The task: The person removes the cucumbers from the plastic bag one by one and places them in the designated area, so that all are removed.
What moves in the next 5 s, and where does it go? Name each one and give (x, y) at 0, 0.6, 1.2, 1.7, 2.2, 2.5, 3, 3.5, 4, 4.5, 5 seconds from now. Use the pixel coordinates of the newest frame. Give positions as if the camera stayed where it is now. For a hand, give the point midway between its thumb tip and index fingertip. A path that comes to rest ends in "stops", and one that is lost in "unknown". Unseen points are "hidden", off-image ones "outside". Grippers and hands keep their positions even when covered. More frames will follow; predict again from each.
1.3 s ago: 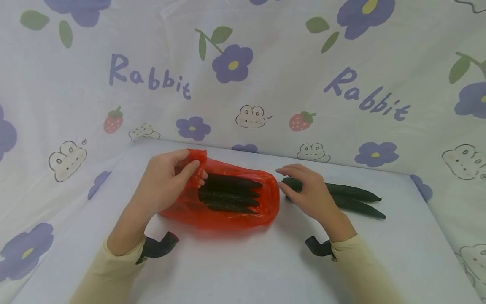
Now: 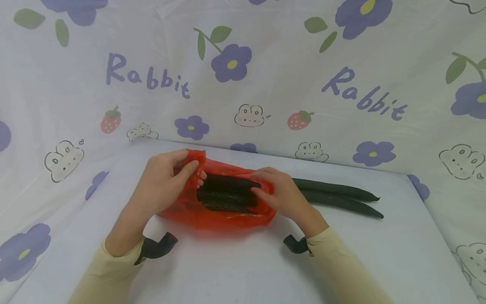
long dark green cucumber: (222, 182) (222, 182) (222, 182) (221, 181) (219, 180) (217, 180) (217, 180) (219, 178) (229, 175) (237, 178) (253, 181)
right hand: (253, 181) (247, 182) (241, 179) (237, 180) (235, 180) (235, 179) (233, 179) (241, 178) (256, 175) (271, 179) (285, 182)

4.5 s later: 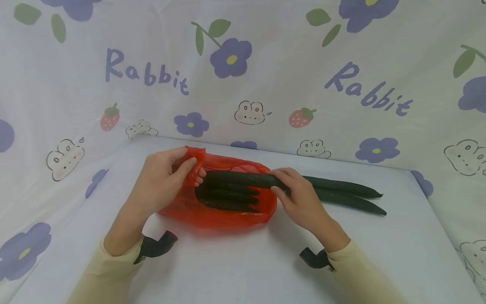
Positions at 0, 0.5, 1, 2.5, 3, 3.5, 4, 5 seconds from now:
long dark green cucumber: (234, 179) (250, 183) (262, 183) (304, 186) (321, 188) (332, 191) (339, 193) (349, 201)
right hand: (271, 179) (285, 183) (299, 184) (334, 190) (351, 192) (361, 195) (367, 197) (375, 203)

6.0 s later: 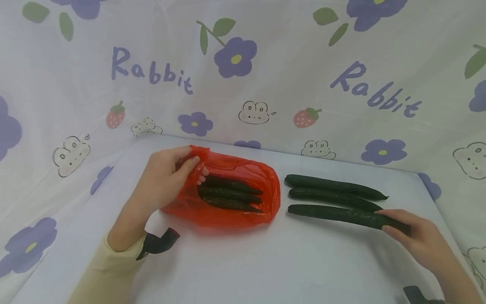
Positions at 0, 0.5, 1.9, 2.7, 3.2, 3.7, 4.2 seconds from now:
right hand: (370, 214) (366, 215) (360, 213) (358, 213) (360, 213) (359, 213) (354, 203)

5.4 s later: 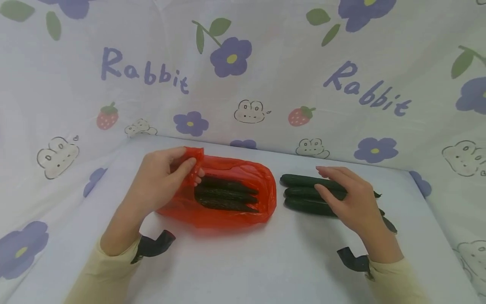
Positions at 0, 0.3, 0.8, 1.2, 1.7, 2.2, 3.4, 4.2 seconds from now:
left hand: (208, 163) (207, 163) (207, 163) (206, 164) (208, 166) (208, 167) (212, 168) (213, 172)
right hand: (316, 176) (307, 175) (289, 174) (276, 175) (266, 177) (251, 184) (243, 196) (243, 202)

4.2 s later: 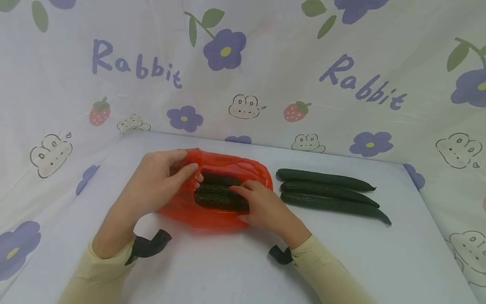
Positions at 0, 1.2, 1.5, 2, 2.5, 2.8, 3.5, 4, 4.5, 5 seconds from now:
thick bumpy cucumber: (218, 200) (209, 201) (208, 200) (207, 199) (204, 193) (203, 191) (205, 185) (210, 182) (217, 183) (223, 186)
red plastic bag: (215, 190) (208, 192) (208, 190) (207, 189) (208, 190) (208, 190) (209, 189) (208, 189) (207, 189) (203, 189)
left hand: (208, 170) (203, 171) (203, 168) (202, 169) (201, 168) (202, 167) (202, 165) (202, 166) (202, 166) (197, 166)
right hand: (239, 198) (225, 201) (224, 201) (224, 202) (218, 192) (216, 193) (222, 186) (234, 181) (245, 182) (255, 186)

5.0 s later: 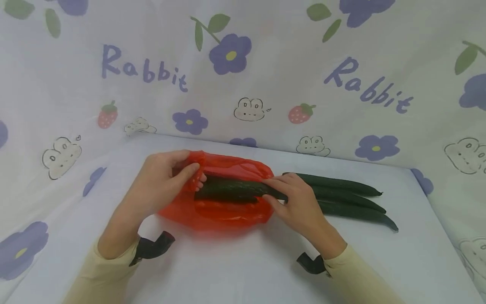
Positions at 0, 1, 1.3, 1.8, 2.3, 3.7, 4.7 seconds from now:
thick bumpy cucumber: (239, 189) (275, 192) (285, 194) (303, 199) (318, 204) (352, 215) (348, 219)
right hand: (265, 186) (296, 189) (305, 192) (318, 196) (333, 201) (365, 214) (358, 217)

